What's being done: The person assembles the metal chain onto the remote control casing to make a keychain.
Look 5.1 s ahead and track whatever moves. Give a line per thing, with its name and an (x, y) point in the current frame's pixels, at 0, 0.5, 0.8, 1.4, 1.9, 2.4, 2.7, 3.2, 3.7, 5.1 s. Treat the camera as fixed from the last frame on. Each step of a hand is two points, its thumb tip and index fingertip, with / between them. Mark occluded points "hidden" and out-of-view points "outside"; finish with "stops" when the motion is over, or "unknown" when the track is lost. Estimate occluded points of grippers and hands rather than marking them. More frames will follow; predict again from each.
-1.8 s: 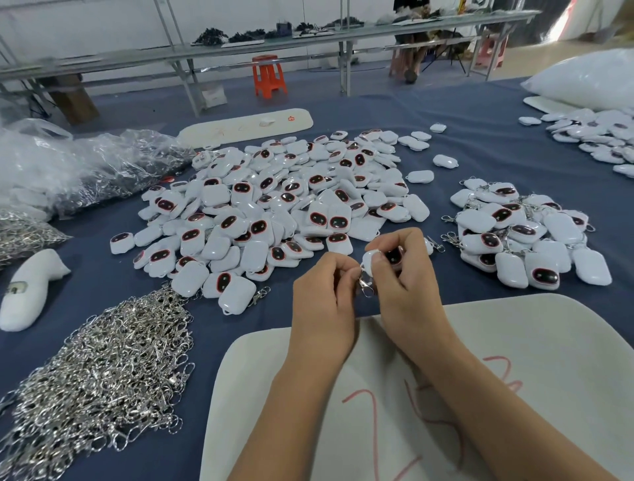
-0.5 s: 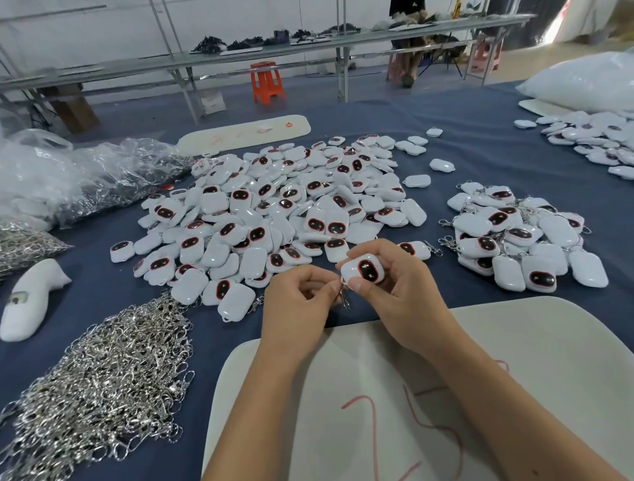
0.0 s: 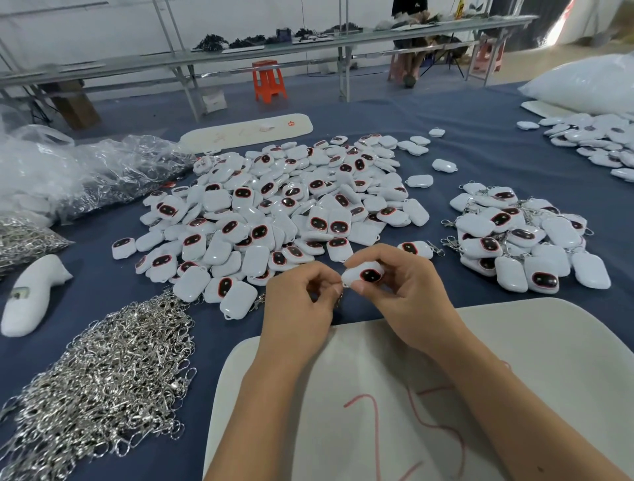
white remote casing with dark buttons: (363, 274) (361, 279) (365, 272) (363, 269) (373, 269) (371, 266) (365, 269) (373, 265) stops
metal keychain clasp with chain: (340, 295) (340, 284) (345, 279) (347, 288) (351, 274) (353, 283) (349, 284) (353, 276) (351, 270) (350, 271)
left hand: (334, 288)/(342, 288) (327, 277)/(335, 278) (335, 278)/(341, 277) (342, 283)/(347, 287) (340, 282)/(343, 291) (350, 282)/(352, 277) (348, 283)/(350, 287) (343, 285)/(345, 290) (345, 279)/(347, 288) (347, 274)/(349, 277)
right hand: (354, 282)/(348, 267) (352, 286)/(356, 278) (359, 280)/(356, 270) (378, 285)/(358, 282) (358, 265)/(359, 260) (362, 270)/(360, 254) (358, 273)/(354, 257) (367, 262)/(368, 251) (365, 261)/(360, 265) (368, 260)/(368, 256)

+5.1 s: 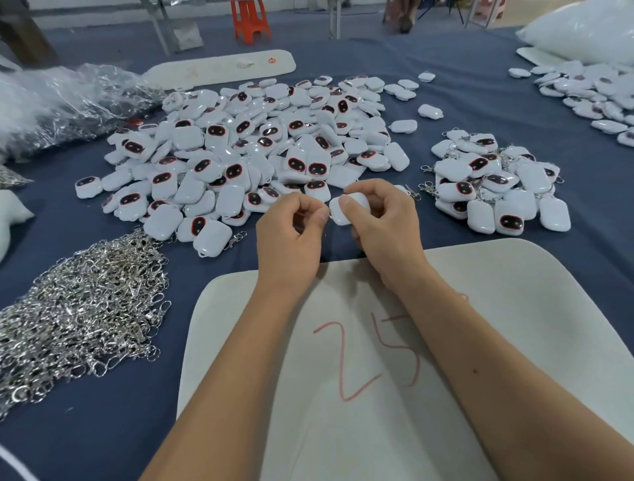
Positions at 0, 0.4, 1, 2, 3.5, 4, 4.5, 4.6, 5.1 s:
white remote casing with dark buttons: (349, 208) (389, 185) (420, 179) stops
metal keychain clasp with chain: (327, 212) (371, 209) (415, 194) stops
white remote casing with dark buttons: (212, 238) (212, 238) (212, 238) (306, 223) (378, 216) (375, 220) stops
metal keychain clasp with chain: (236, 239) (236, 239) hidden (239, 249) (343, 220) (342, 229) (343, 226) (341, 223) (339, 215)
left hand: (322, 212)/(324, 216) (361, 209)/(369, 207) (286, 214)/(296, 206) (225, 250)/(218, 251) (338, 226)/(343, 226) (338, 228)/(342, 229) (337, 225)/(341, 224) stops
right hand: (344, 199)/(344, 195) (393, 175)/(396, 174) (338, 209)/(333, 191) (297, 210)/(298, 206) (351, 216)/(354, 206) (355, 221)/(348, 203) (351, 217)/(343, 217) (352, 219)/(342, 218) (348, 216)/(342, 219)

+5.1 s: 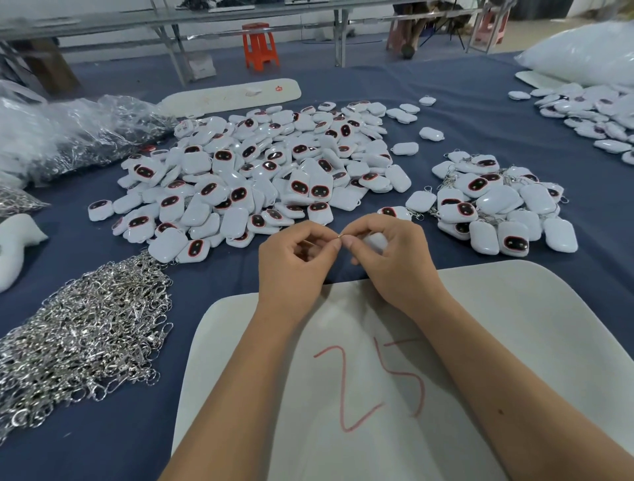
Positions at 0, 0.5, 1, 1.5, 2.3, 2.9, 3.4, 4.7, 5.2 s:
metal keychain clasp with chain: (340, 237) (342, 237) (344, 244) (339, 245) (341, 250) (340, 240) (338, 245) (340, 234) (344, 233)

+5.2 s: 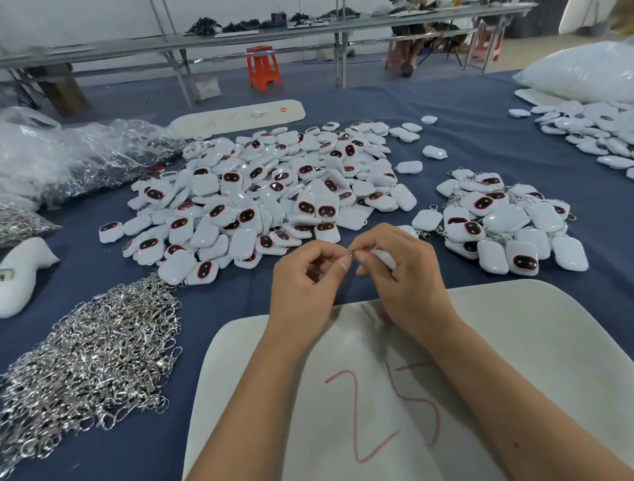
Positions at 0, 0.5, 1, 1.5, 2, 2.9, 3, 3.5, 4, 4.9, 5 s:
metal keychain clasp with chain: (353, 255) (353, 264) (349, 269) (351, 267) (345, 259) (360, 278) (360, 280) (360, 284) (363, 283) (361, 263) (363, 261)
left hand: (345, 260)/(353, 261) (343, 258)/(354, 260) (338, 259)/(351, 267) (337, 255)/(346, 263) (329, 254)/(337, 259) (346, 269)/(358, 276) (346, 268)/(358, 275) (343, 275)/(355, 278) (343, 277)/(355, 280) (343, 268)/(354, 272) (348, 262)/(356, 269)
right hand: (364, 251)/(356, 255) (361, 253)/(352, 254) (358, 258)/(352, 261) (363, 256)/(355, 261) (357, 252)/(353, 256) (375, 237)/(383, 244) (374, 237)/(382, 244) (375, 238)/(385, 244) (373, 243)/(383, 248) (373, 235)/(386, 243) (375, 233)/(387, 240)

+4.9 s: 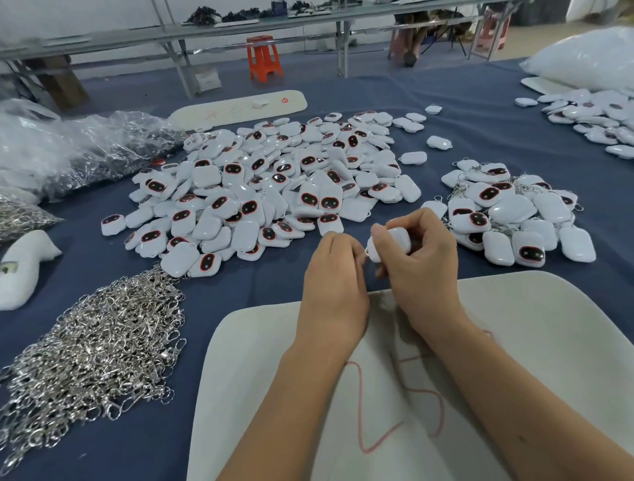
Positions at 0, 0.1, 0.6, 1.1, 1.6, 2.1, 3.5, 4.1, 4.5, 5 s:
white remote casing with dark buttons: (388, 244) (391, 242) (394, 242) (389, 243) (389, 253) (384, 256) (383, 257) (387, 240) (383, 243) (372, 244)
metal keychain clasp with chain: (366, 255) (367, 252) (371, 256) (368, 266) (350, 258) (348, 265) (354, 253) (363, 267) (360, 268) (361, 262)
left hand: (347, 259)/(358, 264) (352, 254)/(361, 260) (360, 259)/(370, 255) (357, 261)/(363, 262) (345, 245)/(350, 242) (342, 256)/(349, 256) (341, 241)/(350, 251) (346, 260)/(356, 264) (342, 269)/(357, 268) (343, 278)/(354, 270)
right hand: (378, 226)/(391, 234) (380, 224)/(392, 232) (383, 222)/(391, 232) (376, 226)/(387, 232) (358, 249)/(353, 250) (358, 253)/(354, 260) (360, 244)/(357, 253) (382, 236)/(380, 216) (378, 238)/(376, 225) (368, 247)/(364, 235)

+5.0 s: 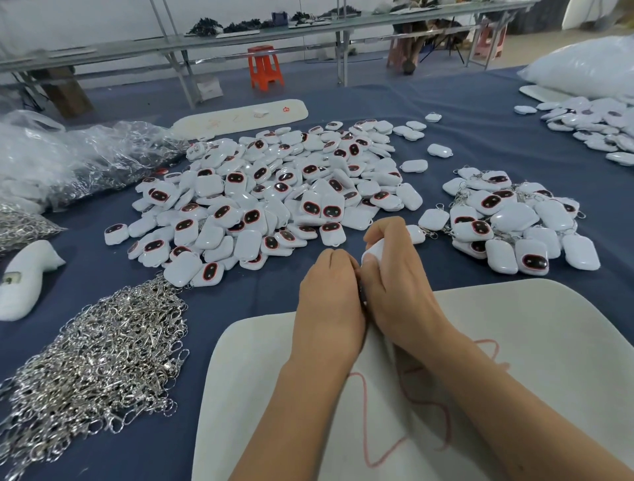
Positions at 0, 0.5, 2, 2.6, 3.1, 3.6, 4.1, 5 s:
white remote casing with dark buttons: (374, 253) (387, 252) (382, 239) (372, 242) (369, 238) (372, 238) (360, 254) (360, 252)
metal keychain clasp with chain: (364, 272) (365, 266) (358, 252) (347, 254) (345, 258) (348, 257) (345, 267) (347, 275)
left hand: (345, 288)/(357, 280) (356, 264)/(362, 263) (356, 256)/(356, 251) (339, 255)/(346, 253) (336, 258)/(338, 250) (339, 251)/(349, 259) (336, 268)/(341, 272) (337, 267)/(340, 270)
right hand: (371, 256)/(367, 244) (385, 250)/(388, 236) (378, 234)/(376, 226) (364, 245)/(370, 230) (359, 249)/(370, 226) (369, 241)/(372, 224) (344, 271)/(357, 241) (348, 267)/(355, 237)

